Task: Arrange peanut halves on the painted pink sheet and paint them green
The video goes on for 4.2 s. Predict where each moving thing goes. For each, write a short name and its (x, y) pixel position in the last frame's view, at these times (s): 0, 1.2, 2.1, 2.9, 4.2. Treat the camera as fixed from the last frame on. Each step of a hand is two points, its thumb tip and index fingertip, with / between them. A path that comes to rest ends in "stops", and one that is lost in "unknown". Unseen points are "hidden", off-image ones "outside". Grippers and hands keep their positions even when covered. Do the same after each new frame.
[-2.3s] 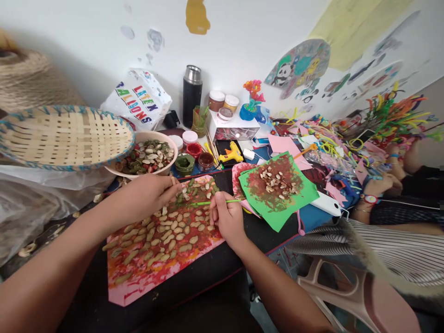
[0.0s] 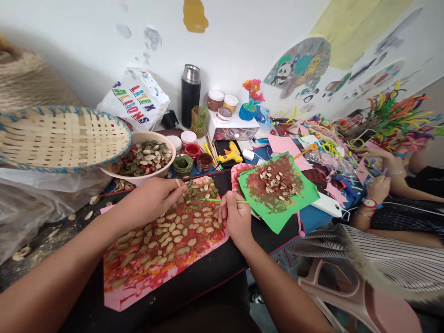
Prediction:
green paintbrush: (225, 201) (229, 200) (209, 157) (205, 160) (227, 194)
right hand: (229, 188)/(222, 207) (233, 187)/(225, 207) (211, 141)/(206, 167) (198, 144)/(196, 169) (229, 181)/(223, 204)

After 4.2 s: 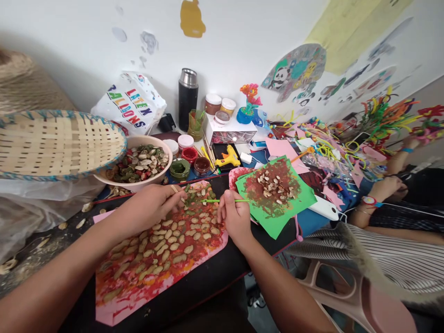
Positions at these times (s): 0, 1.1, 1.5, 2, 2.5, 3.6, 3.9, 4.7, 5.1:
green paintbrush: (225, 201) (219, 210) (220, 209) (230, 208) (226, 208) (227, 210) (228, 209) (217, 200) (218, 201)
right hand: (227, 188)/(221, 210) (223, 198)/(216, 219) (223, 198)/(217, 219) (233, 196)/(225, 217) (232, 195)/(224, 215) (233, 198)/(225, 219) (234, 197)/(226, 219) (213, 191)/(212, 211) (213, 190)/(212, 212)

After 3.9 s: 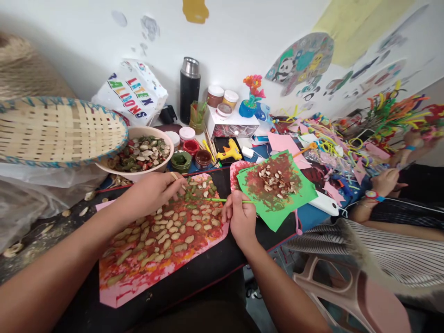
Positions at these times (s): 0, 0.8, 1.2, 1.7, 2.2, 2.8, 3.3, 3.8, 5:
green paintbrush: (229, 201) (218, 191) (219, 192) (223, 193) (224, 199) (213, 206) (210, 203) (217, 201) (216, 198)
thin wooden stick: (176, 179) (177, 179) (177, 179) (178, 180) (172, 184) (166, 188) (167, 186) (168, 183) (169, 182)
right hand: (235, 188)/(226, 210) (214, 181)/(213, 203) (214, 181)/(212, 203) (222, 181)/(219, 205) (226, 183)/(222, 208) (213, 191)/(211, 215) (211, 189)/(209, 212) (219, 185)/(217, 208) (218, 185)/(213, 206)

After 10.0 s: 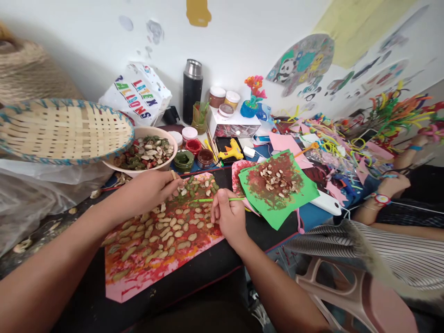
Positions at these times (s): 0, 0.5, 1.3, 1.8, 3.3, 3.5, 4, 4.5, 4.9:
green paintbrush: (217, 200) (215, 199) (225, 209) (227, 209) (224, 199) (230, 200) (227, 204) (227, 205) (229, 208)
thin wooden stick: (174, 176) (174, 176) (180, 196) (180, 196) (175, 181) stops
left hand: (184, 182)/(173, 195) (186, 181)/(174, 195) (189, 204)/(169, 217) (196, 202)/(178, 215) (192, 184)/(179, 197) stops
right hand: (221, 188)/(215, 209) (217, 188)/(211, 209) (235, 194)/(228, 216) (235, 193)/(229, 215) (232, 187)/(224, 207) (233, 187)/(225, 207) (232, 192)/(225, 214) (231, 193)/(224, 215) (230, 196)/(223, 216)

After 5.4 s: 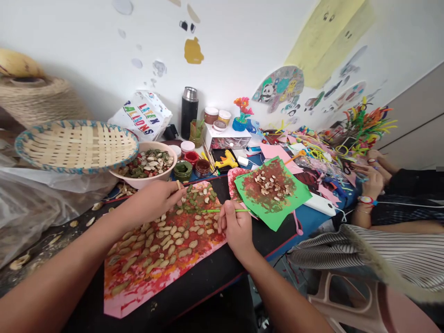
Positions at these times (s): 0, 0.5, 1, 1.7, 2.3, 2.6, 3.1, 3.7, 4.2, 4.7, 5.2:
green paintbrush: (224, 211) (224, 213) (226, 214) (221, 216) (225, 215) (223, 215) (224, 217) (225, 215) (225, 217) (221, 188) (223, 211)
right hand: (227, 199)/(221, 219) (228, 202)/(221, 220) (228, 204)/(221, 222) (221, 206)/(214, 223) (228, 205)/(221, 222) (226, 205)/(218, 222) (224, 206)/(217, 224) (228, 204)/(220, 222) (227, 204)/(221, 226) (220, 174)/(217, 205) (226, 196)/(222, 221)

